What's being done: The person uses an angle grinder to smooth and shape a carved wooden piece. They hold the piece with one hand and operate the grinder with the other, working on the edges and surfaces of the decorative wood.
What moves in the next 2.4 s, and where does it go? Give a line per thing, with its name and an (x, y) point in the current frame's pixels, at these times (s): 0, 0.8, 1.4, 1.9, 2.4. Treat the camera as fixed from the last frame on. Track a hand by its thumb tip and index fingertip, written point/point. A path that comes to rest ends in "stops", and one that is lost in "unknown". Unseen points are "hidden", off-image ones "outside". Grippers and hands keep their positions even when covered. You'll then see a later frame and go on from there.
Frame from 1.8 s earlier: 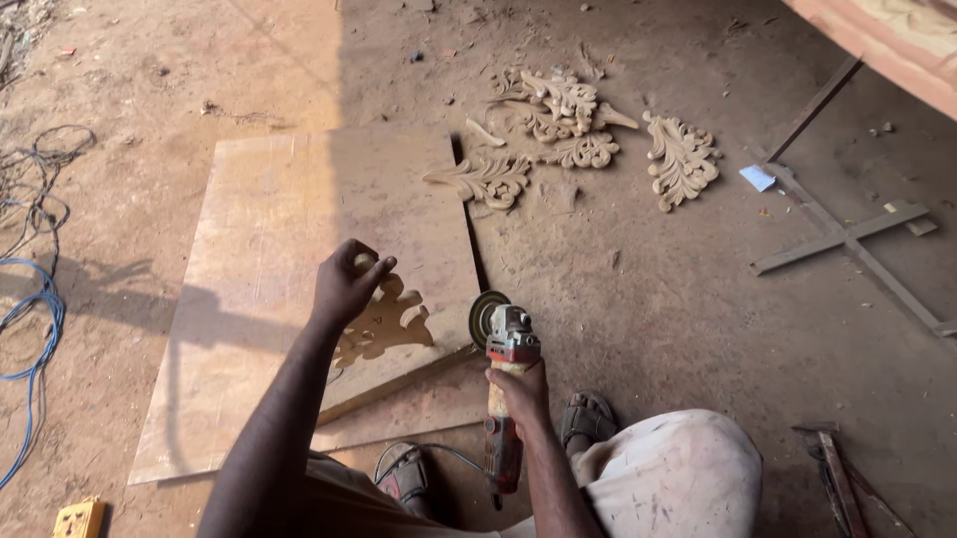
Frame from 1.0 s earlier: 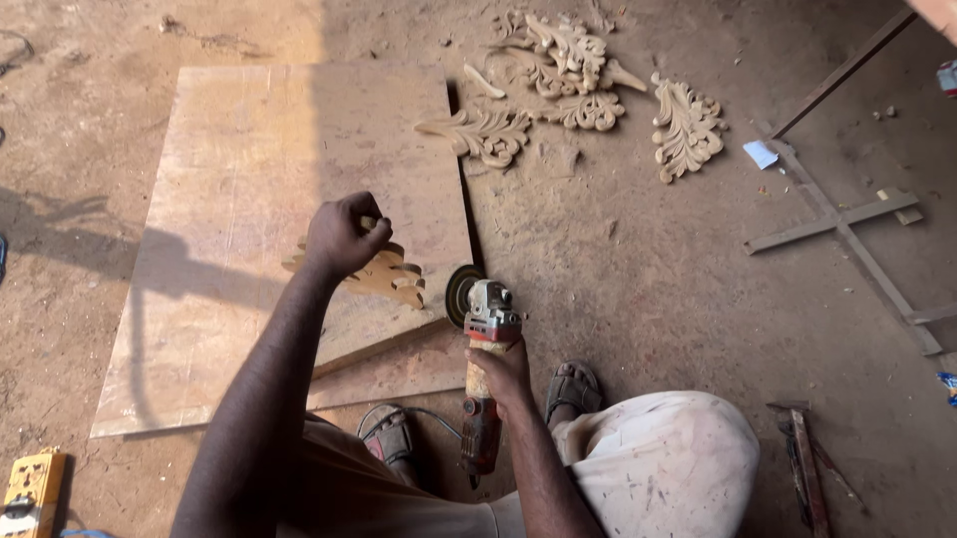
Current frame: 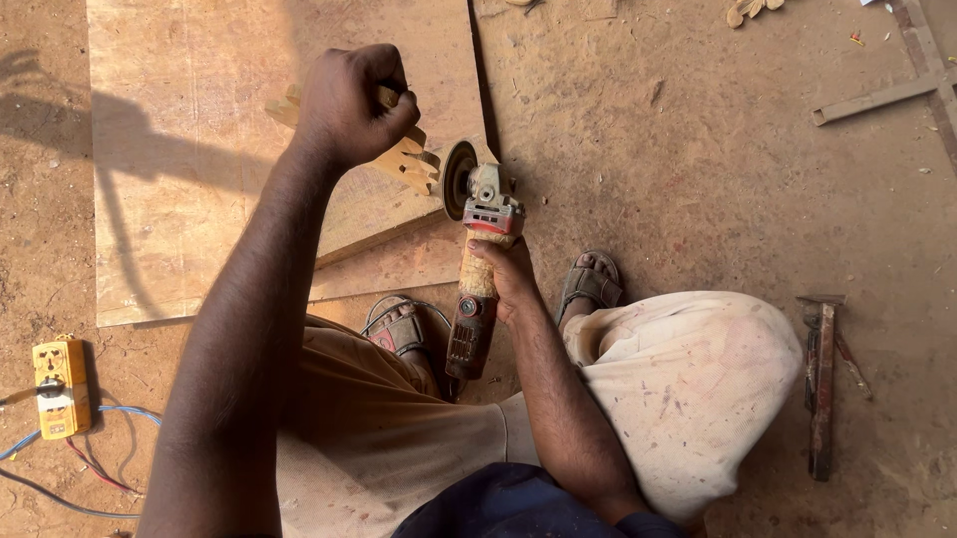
angle grinder: (483, 248) (517, 246) (515, 252) (516, 254) (534, 259)
carved wooden leaf ornament: (374, 142) (365, 131) (369, 113) (372, 142) (368, 156)
left hand: (399, 93)/(391, 97) (476, 102)/(465, 100) (482, 107)/(470, 103) (487, 111)/(473, 113) (516, 136)/(492, 139)
right hand: (471, 246)/(475, 231) (495, 248)/(504, 221) (498, 250)/(507, 229) (493, 256)/(509, 226) (510, 258)/(531, 227)

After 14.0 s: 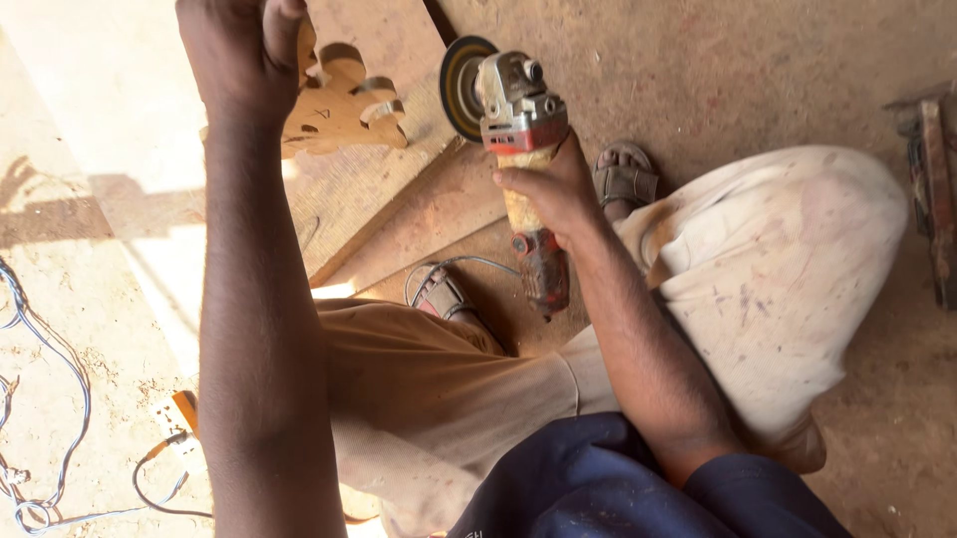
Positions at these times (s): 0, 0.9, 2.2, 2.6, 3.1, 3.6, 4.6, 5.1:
angle grinder: (525, 167) (563, 177) (566, 171) (576, 187) (578, 161) (568, 168) (572, 156) (587, 166)
carved wooden leaf ornament: hidden (340, 91) (371, 116) (321, 97) (331, 93) (314, 96) (306, 89) (327, 75)
right hand: (500, 179)/(509, 139) (542, 169)/(545, 137) (550, 168)/(554, 137) (552, 190)/(559, 126) (545, 180)/(589, 120) (532, 187)/(587, 129) (542, 177)/(586, 119) (565, 176)/(571, 115)

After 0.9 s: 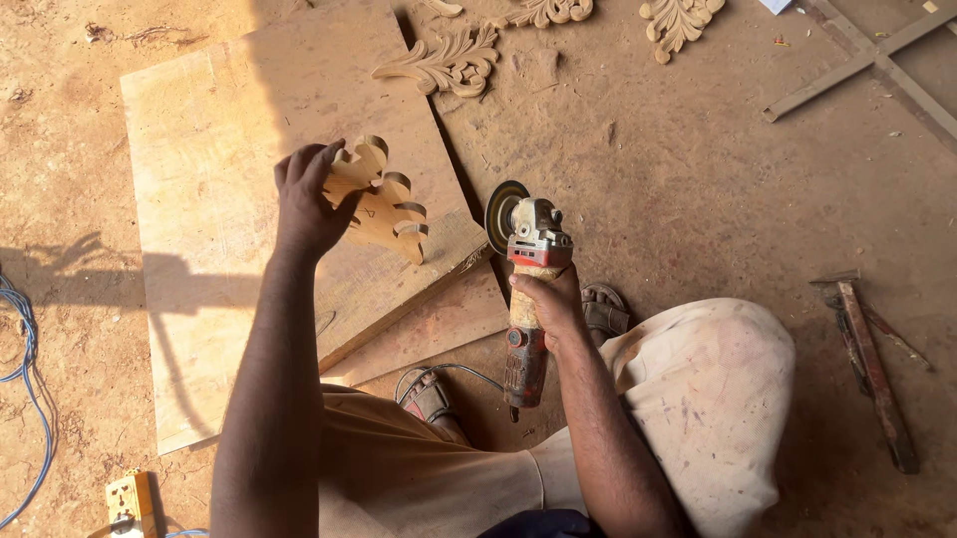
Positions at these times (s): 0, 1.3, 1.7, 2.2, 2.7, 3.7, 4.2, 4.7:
carved wooden leaf ornament: (366, 202) (385, 222) (350, 202) (359, 201) (345, 201) (341, 196) (358, 188) (355, 195)
left hand: (365, 196)/(339, 138) (376, 214)/(359, 195) (348, 208)/(342, 201) (366, 200)/(383, 173) (382, 211)/(401, 177) (390, 217)/(415, 183) (385, 210)/(409, 184) (385, 211)/(408, 184)
right hand: (513, 280)/(520, 257) (519, 279)/(526, 258) (512, 292)/(523, 246) (511, 287)/(551, 247) (502, 292)/(552, 254) (511, 285)/(551, 247) (527, 286)/(537, 241) (511, 295)/(543, 250)

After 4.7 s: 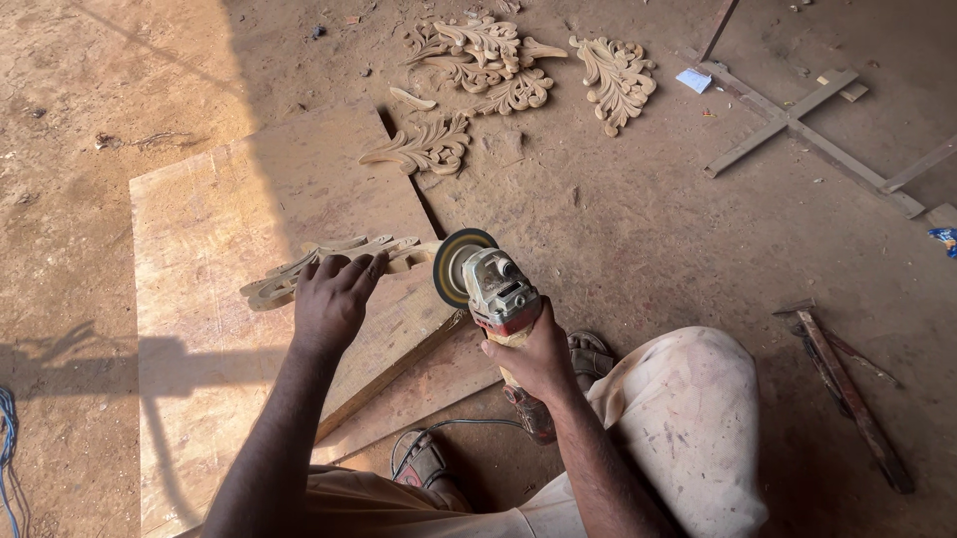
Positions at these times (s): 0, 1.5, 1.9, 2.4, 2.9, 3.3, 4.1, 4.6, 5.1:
angle grinder: (507, 329) (513, 345) (521, 341) (511, 342) (498, 350) (486, 355) (496, 342) stops
carved wooden leaf ornament: (336, 263) (351, 254) (365, 275) (375, 283) (379, 287) (378, 281) (372, 266) (380, 262) (386, 256)
left hand: (365, 276)/(386, 249) (367, 275)/(385, 255) (348, 281)/(346, 259) (351, 292)/(346, 278) (356, 288)/(357, 274) (365, 283)/(367, 276) (368, 277)/(375, 267) (365, 277)/(376, 267) (359, 282)/(374, 271)
right hand: (489, 347)/(516, 302) (504, 350)/(498, 314) (510, 341)/(508, 315) (498, 344)/(499, 319) (480, 354)/(477, 327) (471, 359)/(470, 326) (476, 354)/(497, 307) (486, 344)/(515, 305) (483, 347)/(486, 304)

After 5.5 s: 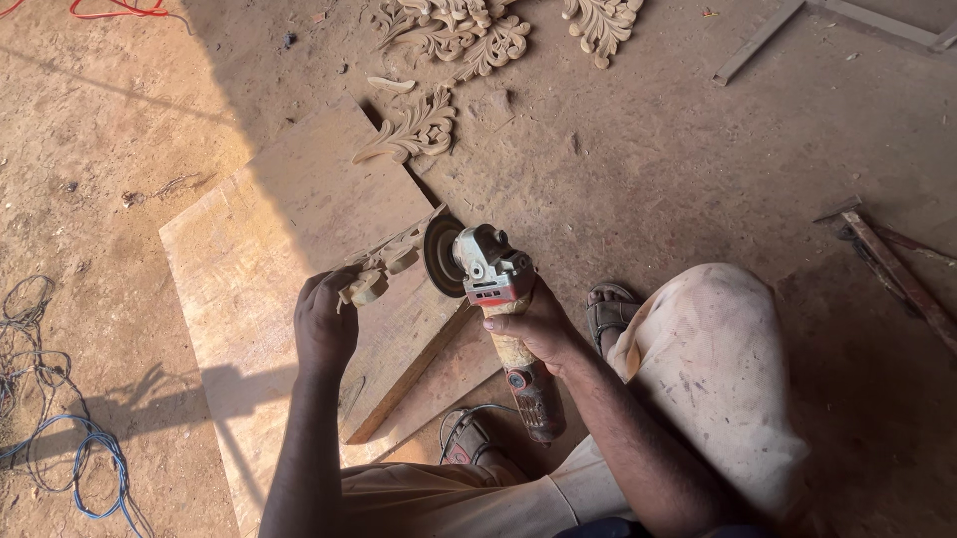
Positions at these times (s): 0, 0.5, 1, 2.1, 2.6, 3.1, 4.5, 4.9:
angle grinder: (507, 321) (503, 324) (512, 306) (506, 294) (497, 298) (510, 308) (496, 309) (500, 317)
carved wooden leaf ornament: (380, 266) (370, 274) (315, 325) (339, 337) (337, 349) (325, 356) (340, 325) (326, 304)
left hand: (348, 296)/(351, 279) (355, 293)/(349, 274) (309, 298)/(317, 269) (388, 373)/(363, 332) (365, 356)/(366, 343) (349, 318)/(346, 319) (259, 308)/(249, 320) (259, 283)/(255, 290)
right hand: (489, 327)/(480, 286) (487, 328)/(480, 293) (498, 309)/(499, 278) (489, 292)/(504, 263) (480, 296)/(494, 267) (489, 305)/(501, 271) (475, 312)/(484, 284) (476, 315)/(503, 288)

